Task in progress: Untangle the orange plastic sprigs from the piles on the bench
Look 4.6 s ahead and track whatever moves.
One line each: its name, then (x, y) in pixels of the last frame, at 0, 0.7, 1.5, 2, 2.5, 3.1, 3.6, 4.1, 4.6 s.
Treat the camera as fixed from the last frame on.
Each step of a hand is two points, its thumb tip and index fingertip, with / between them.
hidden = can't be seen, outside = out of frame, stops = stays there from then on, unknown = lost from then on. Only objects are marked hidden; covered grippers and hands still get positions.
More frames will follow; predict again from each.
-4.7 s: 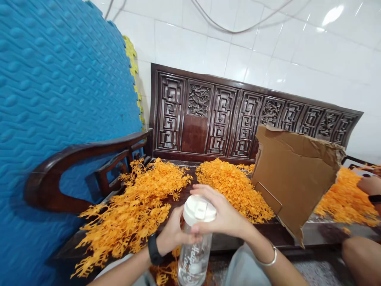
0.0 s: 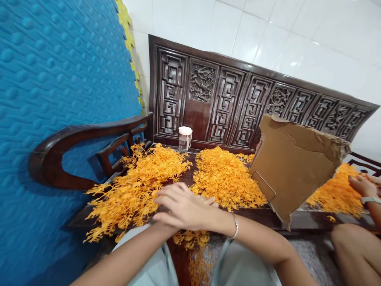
branched orange plastic sprig: (192, 237) (190, 216) (189, 210) (186, 215) (180, 217) (173, 213) (182, 216) (188, 212) (188, 215)
left hand: (215, 193)/(215, 187) (193, 183)/(194, 175) (197, 188)/(194, 176) (198, 196)/(194, 194) (191, 205)/(183, 208) unknown
right hand: (152, 221)/(152, 207) (195, 183)/(194, 177) (197, 186)/(192, 183) (197, 194)/(200, 195) (195, 206)/(202, 208) (207, 232)/(212, 230) (219, 166)/(219, 165) (198, 188)/(195, 180) (198, 202)/(200, 201)

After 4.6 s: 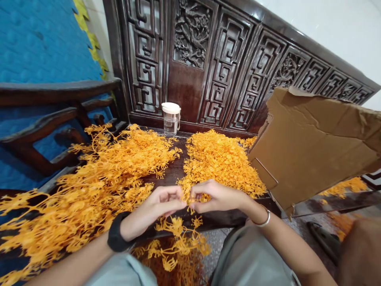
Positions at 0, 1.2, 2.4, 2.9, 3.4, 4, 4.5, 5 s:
branched orange plastic sprig: (179, 236) (170, 230) (175, 240) (181, 265) (190, 265) (183, 233) (182, 235) (183, 242)
left hand: (187, 203)/(178, 210) (178, 187)/(181, 179) (187, 206)/(186, 206) (191, 285)/outside (192, 277)/(183, 276) (173, 215)/(188, 193) (183, 209)/(186, 182) (185, 220)/(196, 191)
right hand: (193, 211)/(196, 208) (223, 156)/(221, 150) (191, 214)/(193, 213) (205, 276)/(216, 259) (219, 273)/(232, 252) (223, 157)/(224, 152) (204, 215)/(208, 210) (187, 230)/(197, 232)

